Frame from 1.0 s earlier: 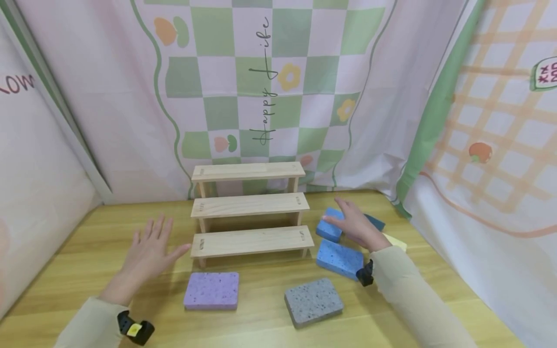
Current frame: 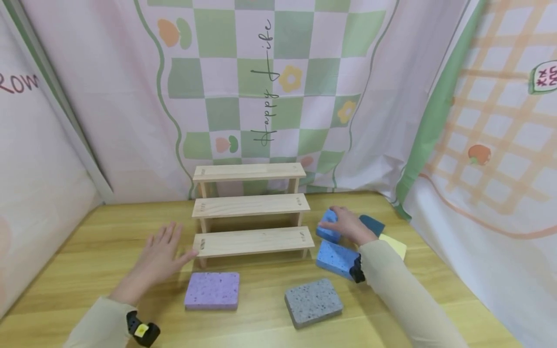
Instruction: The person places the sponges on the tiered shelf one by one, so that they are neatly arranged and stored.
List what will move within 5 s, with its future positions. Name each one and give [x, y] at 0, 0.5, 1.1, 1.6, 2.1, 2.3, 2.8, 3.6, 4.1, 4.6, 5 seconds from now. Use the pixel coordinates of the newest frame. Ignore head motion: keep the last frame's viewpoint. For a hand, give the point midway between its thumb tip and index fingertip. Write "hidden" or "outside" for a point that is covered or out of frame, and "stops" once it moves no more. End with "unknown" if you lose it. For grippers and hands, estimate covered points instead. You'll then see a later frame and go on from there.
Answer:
blue speckled sponge: [331, 224] [331, 225] [330, 225] [329, 224] [329, 222] [328, 221] [327, 221] [333, 199] [335, 182] [323, 169] [306, 165]
right hand: [336, 215] [336, 217] [335, 224] [334, 226] [335, 225] [335, 226] [336, 225] [347, 204] [351, 188] [339, 175] [322, 171]

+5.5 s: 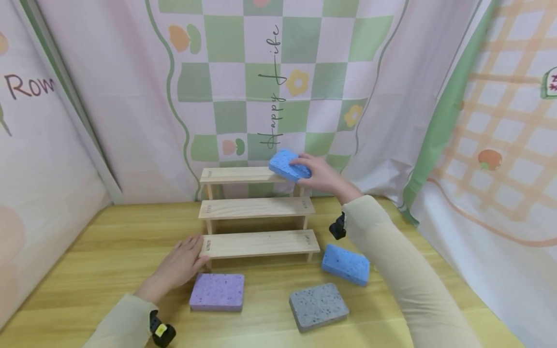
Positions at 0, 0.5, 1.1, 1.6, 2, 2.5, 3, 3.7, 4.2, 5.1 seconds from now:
blue speckled sponge: [290, 165] [272, 167] [253, 169] [239, 174] [237, 175] [236, 172] stops
right hand: [306, 172] [288, 173] [270, 174] [257, 178] [255, 179] [257, 176] [258, 174] [257, 175] [262, 169] [285, 171]

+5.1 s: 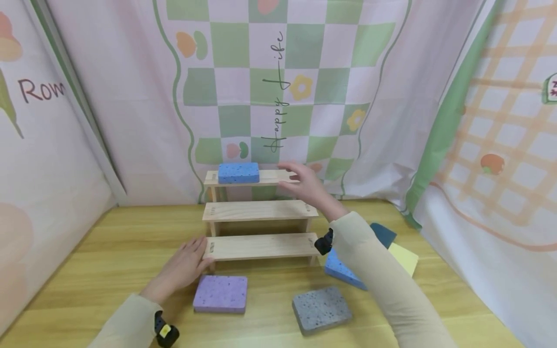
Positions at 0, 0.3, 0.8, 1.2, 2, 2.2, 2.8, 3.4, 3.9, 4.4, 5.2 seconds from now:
right hand: [288, 174] [299, 179] [320, 186] [335, 189] [365, 201] [371, 206] [380, 220] [383, 231] [377, 235] [373, 238] [367, 238]

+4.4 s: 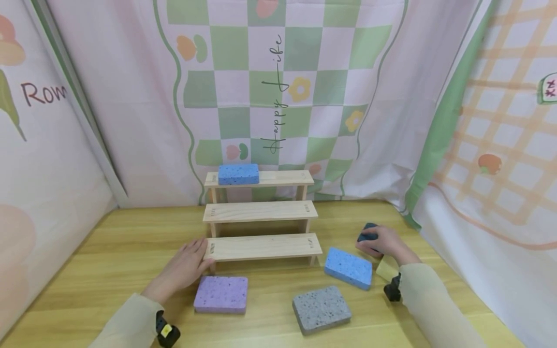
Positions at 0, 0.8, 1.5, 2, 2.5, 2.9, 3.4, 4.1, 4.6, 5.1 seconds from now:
pink sponge with dark green scouring pad: [371, 239] [368, 237] [368, 234] [366, 223] [358, 210] [346, 198] [329, 188] [303, 183] [291, 183] [285, 181]
right hand: [372, 238] [366, 238] [371, 236] [372, 226] [366, 215] [355, 205] [339, 196] [313, 191] [301, 191] [294, 190]

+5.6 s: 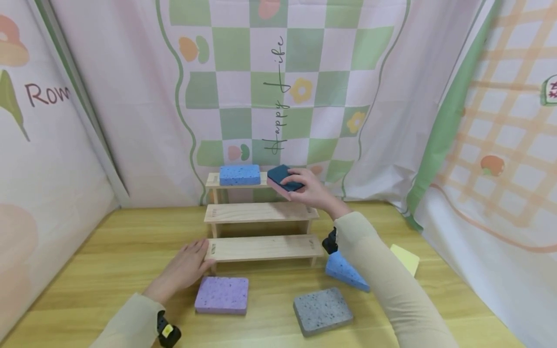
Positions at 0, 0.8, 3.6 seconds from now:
right hand: [297, 189] [307, 179] [318, 174]

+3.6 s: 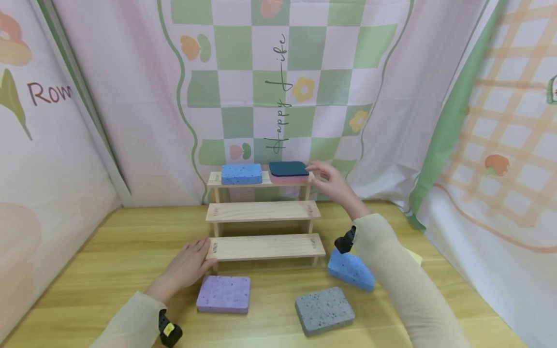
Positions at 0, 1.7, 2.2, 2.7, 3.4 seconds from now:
right hand: [320, 174] [351, 232] [356, 254] [362, 267] [369, 275]

